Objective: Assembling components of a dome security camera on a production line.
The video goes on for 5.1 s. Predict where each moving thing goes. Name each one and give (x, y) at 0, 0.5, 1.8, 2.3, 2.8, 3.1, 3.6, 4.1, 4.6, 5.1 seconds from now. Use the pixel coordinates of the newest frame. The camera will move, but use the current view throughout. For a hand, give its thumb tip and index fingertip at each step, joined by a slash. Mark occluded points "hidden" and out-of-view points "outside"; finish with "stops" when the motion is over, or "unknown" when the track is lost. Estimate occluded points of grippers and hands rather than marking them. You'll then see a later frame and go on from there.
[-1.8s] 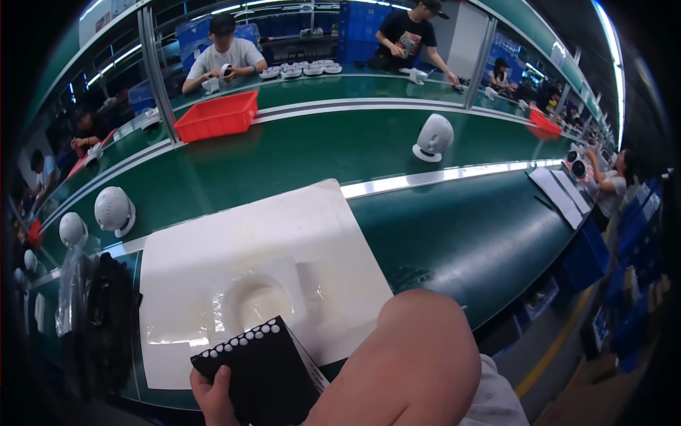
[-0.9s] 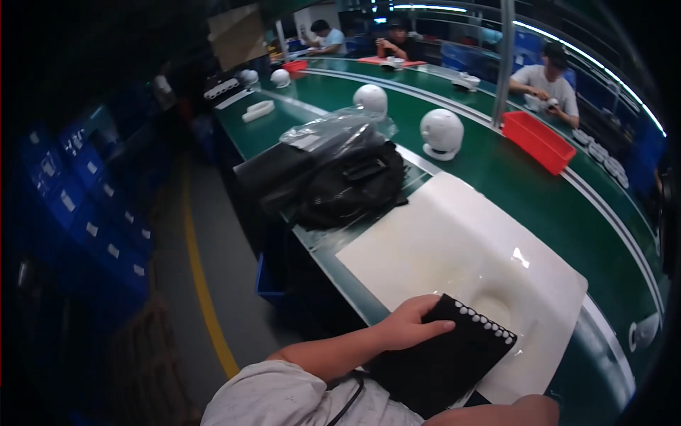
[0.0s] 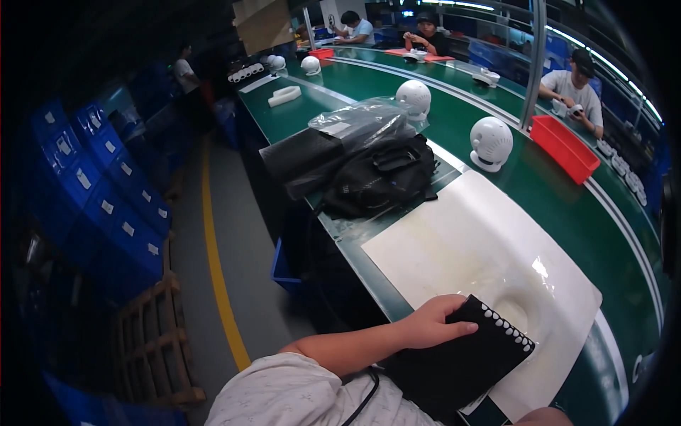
white dome security camera: (491, 143) (491, 143) (491, 143) (491, 143) (491, 143) (491, 143) (491, 143) (491, 143) (583, 227) (570, 262)
left hand: (474, 327)/(478, 316) (475, 328)/(478, 316) (466, 328)/(470, 319) (466, 327)/(472, 318) (465, 328)/(469, 319) (465, 328)/(469, 319) (464, 329)/(467, 320) (455, 331)/(457, 320) (442, 335)/(449, 321) (441, 338)/(448, 326)

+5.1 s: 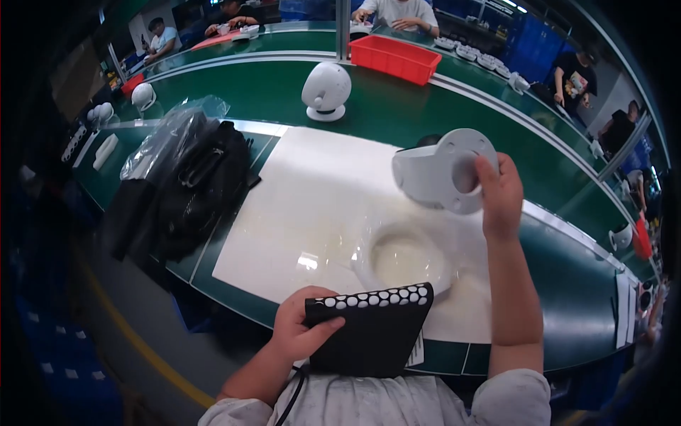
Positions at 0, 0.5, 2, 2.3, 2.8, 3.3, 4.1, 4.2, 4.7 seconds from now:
black sheet of adhesive pads: (369, 330) (394, 345) (395, 344) (407, 342) (411, 338) (399, 337) (402, 335) (402, 337) (396, 337)
white dome security camera: (442, 173) (422, 260) (422, 260) (422, 260) (417, 254) (403, 253) (406, 253) (405, 254) (408, 249)
small round black pad: hidden hidden hidden hidden (455, 207) (421, 240) (422, 238) (419, 235) (421, 228)
small round black pad: hidden hidden (456, 344) (542, 246) (493, 192) (433, 176) (437, 191) (430, 211) (436, 284)
left hand: (338, 322)/(336, 307) (364, 339)/(359, 328) (384, 337)/(373, 332) (393, 336)/(389, 326) (389, 331)/(397, 320) (383, 329)/(393, 315) (389, 324)/(395, 314) (389, 325)/(395, 314) (390, 322)/(394, 308)
right hand: (479, 159)/(479, 158) (469, 276)/(496, 232) (429, 334)/(443, 348) (475, 272)/(514, 248) (470, 237)/(481, 184) (433, 244)/(438, 179) (438, 242)/(447, 192) (441, 254)/(438, 216) (445, 285)/(447, 282)

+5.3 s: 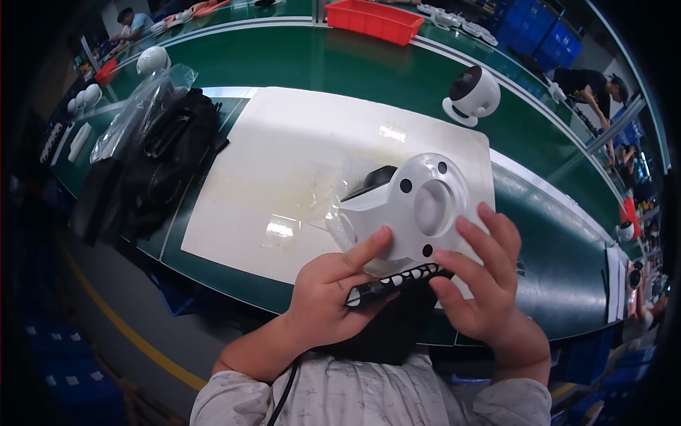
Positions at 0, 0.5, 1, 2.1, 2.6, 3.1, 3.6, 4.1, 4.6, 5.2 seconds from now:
black sheet of adhesive pads: (389, 314) (401, 309) (403, 309) (368, 293) (356, 285) (362, 295) (388, 327) (389, 320) (391, 309) (384, 311)
white dome security camera: (402, 211) (413, 214) (420, 215) (477, 56) (535, 138) stops
white dome security camera: (472, 95) (472, 95) (472, 95) (472, 95) (534, 129) (551, 119) (431, 220) (414, 213) stops
left hand: (387, 295)/(382, 285) (384, 293)/(382, 280) (386, 296)/(385, 282) (344, 286)/(337, 248) (329, 281)/(326, 244) (338, 282)/(334, 259) (363, 321)/(361, 305) (368, 316)/(363, 293) (369, 301)/(360, 281) (370, 300)/(361, 292)
right hand: (439, 279)/(441, 261) (469, 237)/(473, 231) (471, 235)/(472, 231) (445, 118)/(446, 108) (497, 143)/(508, 140) (561, 130)/(568, 126) (455, 189)/(439, 171) (436, 321)/(449, 287) (441, 290)/(453, 256) (450, 287)/(465, 292)

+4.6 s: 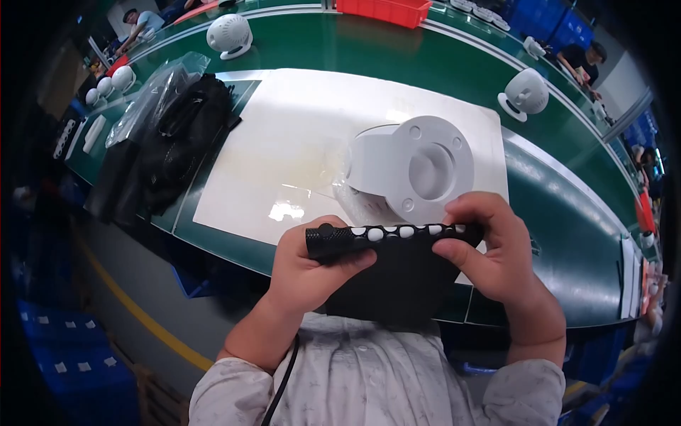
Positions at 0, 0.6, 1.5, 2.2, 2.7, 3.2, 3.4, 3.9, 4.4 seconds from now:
black sheet of adhesive pads: (389, 272) (384, 274) (391, 282) (405, 273) (398, 269) (386, 270) (382, 271) stops
white dome security camera: (410, 174) (410, 174) (410, 174) (409, 171) (409, 174) (399, 168) (394, 168) (393, 166) (386, 166)
small round black pad: hidden hidden hidden (474, 129) (455, 147) (428, 131) (423, 130) hidden hidden
small round black pad: hidden hidden (427, 259) (484, 97) (460, 116) (438, 120) (429, 122) (406, 127) (400, 133)
small round black pad: hidden (444, 245) (446, 280) (509, 73) (489, 80) (450, 148) (450, 151) (416, 73) (404, 107)
left hand: (369, 264)/(359, 244) (370, 263)/(361, 255) (394, 271)/(386, 259) (387, 267)/(390, 243) (387, 258)/(384, 235) (388, 252)/(383, 240) stops
right hand: (441, 253)/(450, 214) (449, 248)/(462, 248) (428, 266)/(438, 281) (485, 134)/(512, 75) (466, 148)/(485, 85) (458, 184)/(439, 135) (451, 195)/(434, 137) (418, 129)/(419, 75) (426, 158)/(411, 120)

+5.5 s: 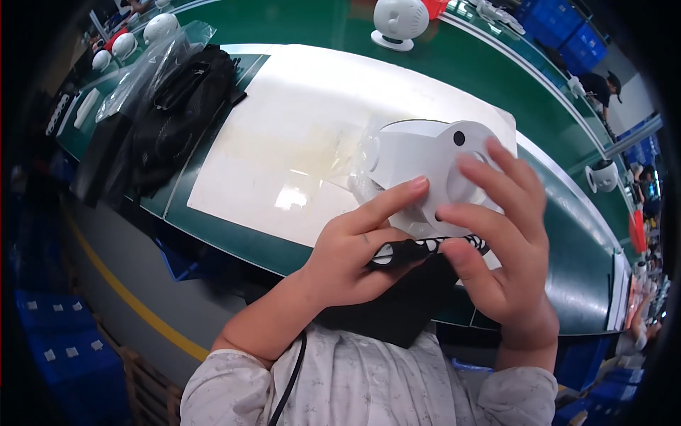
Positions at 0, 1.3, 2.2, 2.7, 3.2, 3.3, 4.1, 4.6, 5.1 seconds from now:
black sheet of adhesive pads: (396, 290) (405, 277) (389, 265) (365, 251) (359, 244) (355, 244) (372, 268) (374, 269) (378, 275)
white dome security camera: (431, 176) (438, 170) (573, 97) (571, 148) stops
white dome security camera: (400, 21) (400, 21) (400, 21) (400, 21) (482, 52) (475, 56) (403, 160) stops
small round black pad: (459, 137) (434, 135) hidden hidden hidden hidden hidden hidden hidden
small round black pad: (438, 216) (419, 210) hidden hidden hidden hidden hidden hidden hidden
left hand: (408, 258)/(413, 241) (398, 249)/(402, 233) (360, 252)/(353, 231) (337, 253)/(334, 227) (330, 237)/(326, 215) (326, 234)/(321, 217) (357, 256)/(354, 231) (356, 255)/(347, 246) (370, 264)/(367, 255)
right hand: (452, 236)/(453, 210) (475, 237)/(472, 220) (544, 134)/(544, 125) (466, 93)/(464, 87) (488, 73)/(487, 73) (511, 82)/(501, 82) (418, 281)/(423, 226) (436, 249)/(438, 231) (410, 257)/(418, 239)

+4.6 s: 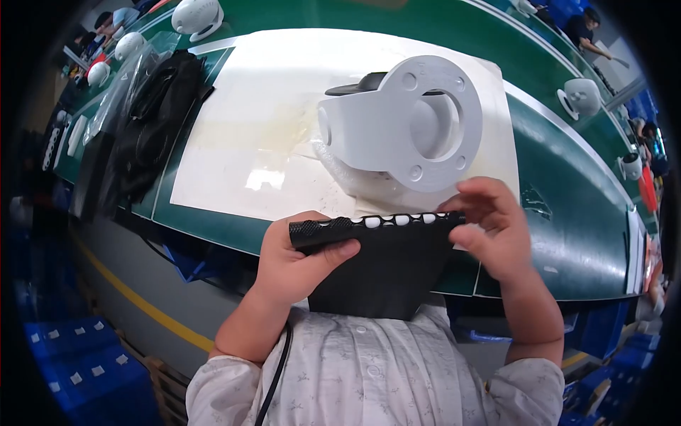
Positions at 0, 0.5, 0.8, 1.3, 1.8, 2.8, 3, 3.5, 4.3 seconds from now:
black sheet of adhesive pads: (378, 263) (381, 273) (374, 282) (371, 289) (406, 277) (385, 250) (388, 248) (377, 257) (386, 258)
white dome security camera: (399, 128) (399, 128) (399, 128) (399, 128) (399, 128) (383, 133) (381, 124) (381, 132) (396, 130)
small round black pad: hidden hidden hidden hidden hidden (443, 104) (442, 89) (437, 86) (460, 88)
small round black pad: hidden hidden hidden hidden hidden (446, 62) (395, 91) (399, 104) (417, 95)
small round black pad: hidden (436, 216) (409, 271) (376, 255) (509, 141) (516, 31) (409, 27) (417, 90) (419, 179)
left hand: (355, 249)/(344, 239) (372, 259)/(367, 248) (374, 266)/(377, 253) (359, 273)/(384, 248) (380, 272)/(394, 249) (367, 241)/(375, 220) (372, 242)/(377, 221) (373, 244)/(381, 221) (379, 238)/(383, 218)
right hand: (450, 233)/(451, 212) (417, 249)/(423, 227) (409, 271)/(403, 256) (393, 271)/(369, 253) (458, 199)/(507, 125) (462, 112)/(490, 27) (405, 102)/(417, 25) (429, 145)/(419, 103) (418, 224)/(425, 188)

